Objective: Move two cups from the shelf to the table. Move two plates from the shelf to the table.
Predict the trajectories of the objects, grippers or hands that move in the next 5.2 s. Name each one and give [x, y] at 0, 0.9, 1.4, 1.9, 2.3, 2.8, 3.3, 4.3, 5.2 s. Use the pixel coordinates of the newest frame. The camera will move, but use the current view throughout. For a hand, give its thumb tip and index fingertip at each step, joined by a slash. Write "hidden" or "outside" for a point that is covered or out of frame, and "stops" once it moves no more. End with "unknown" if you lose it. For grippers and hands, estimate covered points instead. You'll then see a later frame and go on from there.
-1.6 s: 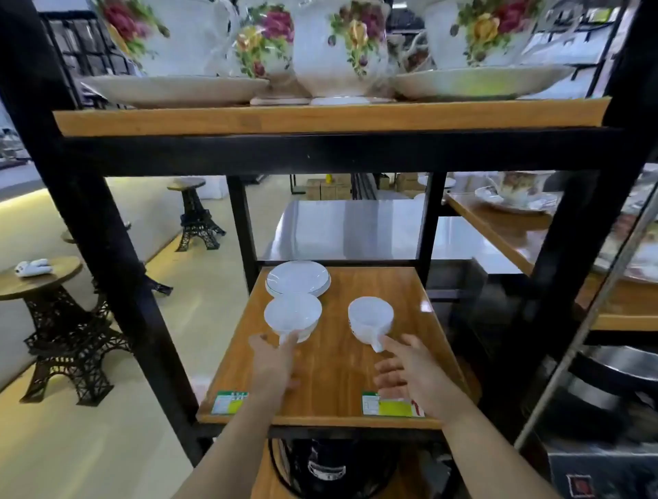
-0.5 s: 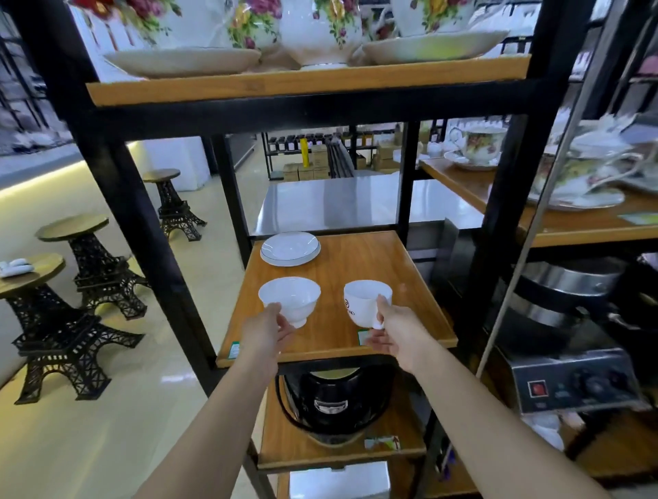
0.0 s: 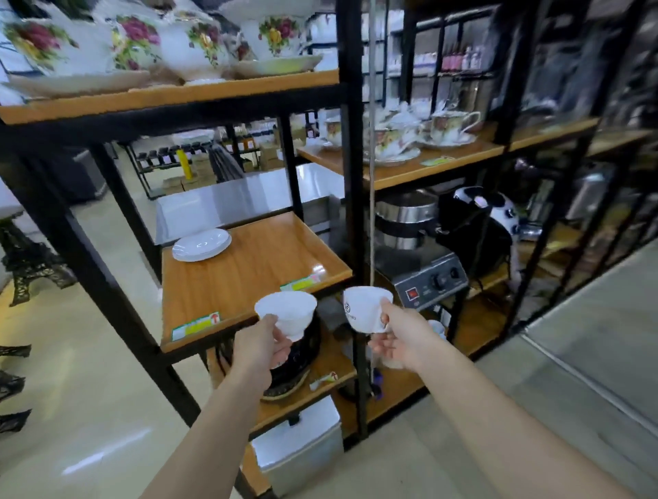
wide white cup: [287, 313] outside outside outside outside outside stops
small white cup with logo: [367, 309] outside outside outside outside outside stops
left hand: [273, 316]/[281, 333] outside outside outside outside outside outside [411, 345]/[363, 315] [198, 244]/[171, 248]
right hand: [381, 298]/[380, 320] outside outside outside outside outside outside [441, 329]/[437, 260] [224, 242]/[239, 215]

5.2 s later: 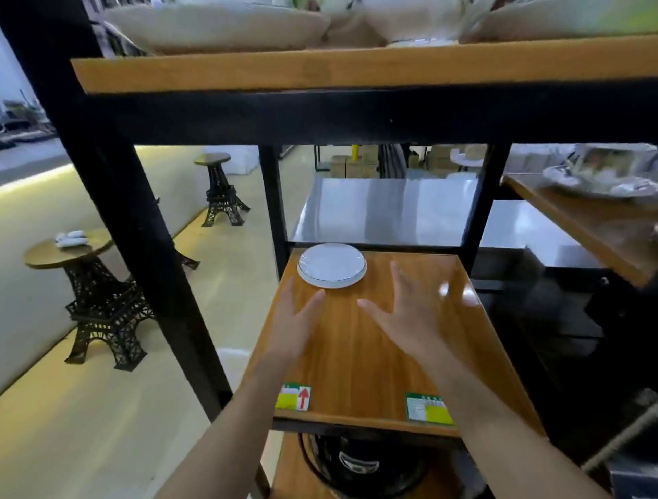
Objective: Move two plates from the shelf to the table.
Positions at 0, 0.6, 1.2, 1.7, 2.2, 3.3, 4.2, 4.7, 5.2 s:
white saucer with dark rim: [332, 262] [332, 262] [341, 282] [346, 297] [372, 430] hidden hidden hidden hidden
plain white plate: [332, 279] [332, 279] [341, 302] [349, 332] outside hidden hidden hidden hidden
left hand: [325, 287]/[296, 272] [292, 246]/[296, 259] [323, 283]/[311, 286] [323, 299]/[306, 296] [332, 414]/[313, 406] unknown
right hand: [358, 296]/[393, 259] [359, 240]/[375, 259] [355, 281]/[363, 283] [362, 293]/[377, 289] [403, 420]/[426, 419] unknown

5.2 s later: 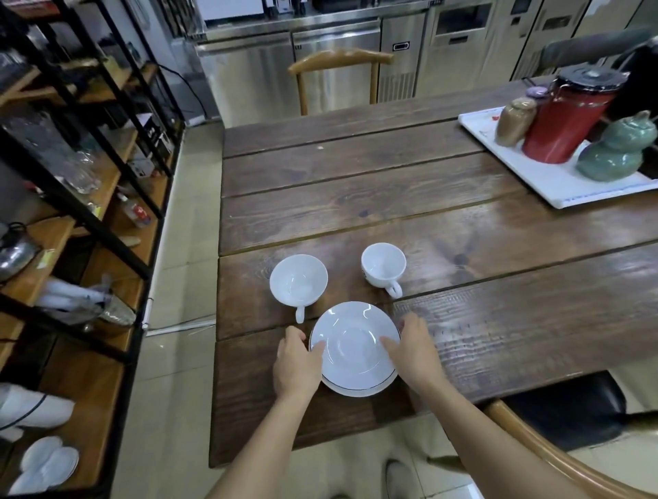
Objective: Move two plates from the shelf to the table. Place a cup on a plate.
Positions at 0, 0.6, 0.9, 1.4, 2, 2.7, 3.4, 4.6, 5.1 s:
small white cup with logo: [383, 265] [383, 265] [383, 265] [383, 265] [383, 265] [392, 261] [479, 281] [481, 289] [481, 289]
white saucer with dark rim: [355, 345] [384, 314] [459, 300] [481, 297] [474, 302] stops
left hand: [321, 340]/[307, 341] [342, 310]/[336, 321] [421, 292]/[413, 291] [449, 297]/[448, 299] [383, 244]/[387, 255] [381, 262]/[376, 252] [470, 280]/[460, 271] [282, 275]/[257, 264] [279, 280]/[283, 273]
right hand: [384, 335]/[397, 326] [420, 305]/[429, 311] [496, 295]/[500, 301] [504, 292]/[516, 297] [467, 252]/[462, 259] [408, 243]/[400, 261] [510, 271]/[498, 289] [344, 265]/[350, 258] [312, 261]/[310, 266]

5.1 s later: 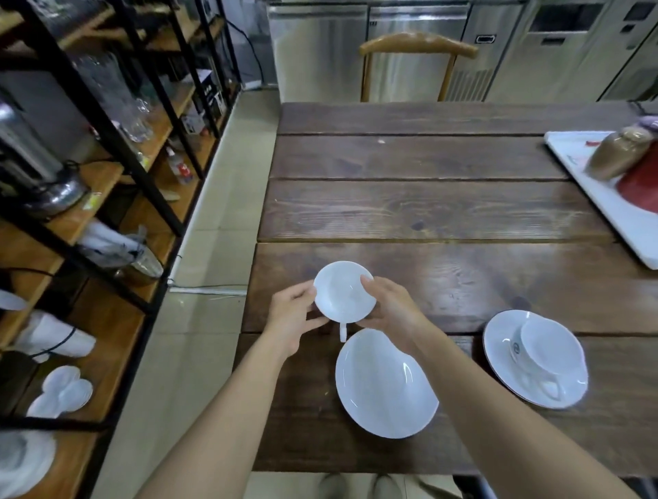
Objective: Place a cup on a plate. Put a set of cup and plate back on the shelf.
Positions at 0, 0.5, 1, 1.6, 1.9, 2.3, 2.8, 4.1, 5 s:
wide white cup: [344, 292] [383, 323] [393, 370] [389, 365] [387, 368] [335, 364] [157, 461] hidden hidden
plain white plate: [387, 383] [387, 383] [387, 383] [387, 383] [385, 389] [340, 390] outside hidden hidden
left hand: [318, 287]/[324, 280] [348, 311]/[357, 309] [361, 352]/[365, 356] [364, 350]/[326, 337] [370, 374]/[350, 364] [318, 377]/[289, 365] outside/[77, 494] unknown
right hand: [359, 275]/[354, 278] [413, 303]/[411, 316] [424, 346]/[420, 358] [419, 342]/[425, 348] [401, 360]/[420, 359] [350, 359]/[363, 338] [180, 442]/[203, 394] unknown

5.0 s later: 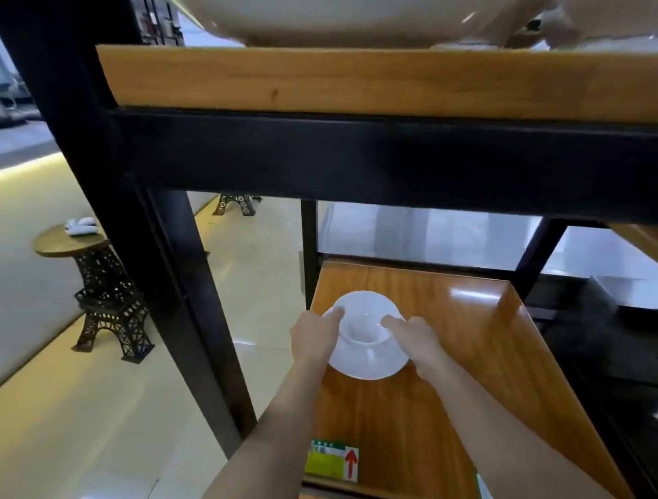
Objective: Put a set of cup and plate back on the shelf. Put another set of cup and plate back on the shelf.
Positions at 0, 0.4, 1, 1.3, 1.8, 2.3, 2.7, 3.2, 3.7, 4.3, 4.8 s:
left hand: [341, 306]/[334, 326] [340, 303]/[321, 323] [421, 366]/[397, 319] outside/[588, 464] unknown
right hand: [382, 317]/[393, 324] [379, 308]/[404, 320] [441, 388]/[474, 324] outside unknown

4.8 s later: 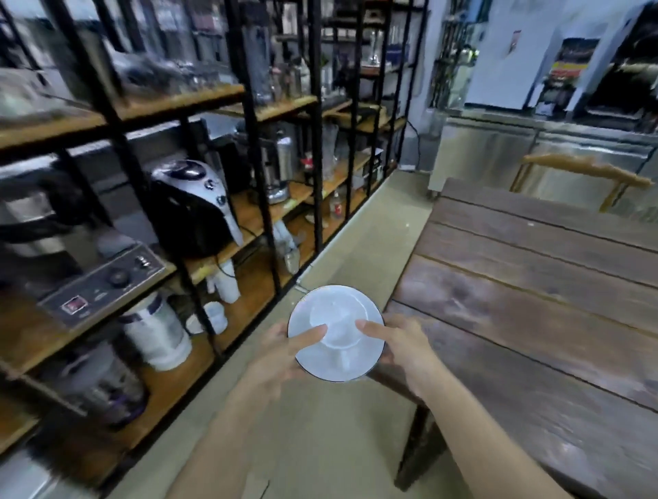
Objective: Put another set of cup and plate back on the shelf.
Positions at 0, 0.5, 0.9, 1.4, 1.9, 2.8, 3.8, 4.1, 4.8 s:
small white cup with logo: [338, 320] outside outside outside outside outside outside stops
white saucer with dark rim: [336, 336] outside outside outside outside outside outside stops
left hand: [332, 330]/[327, 319] outside outside outside outside outside outside outside outside
right hand: [355, 326]/[356, 324] outside outside outside outside outside outside outside outside

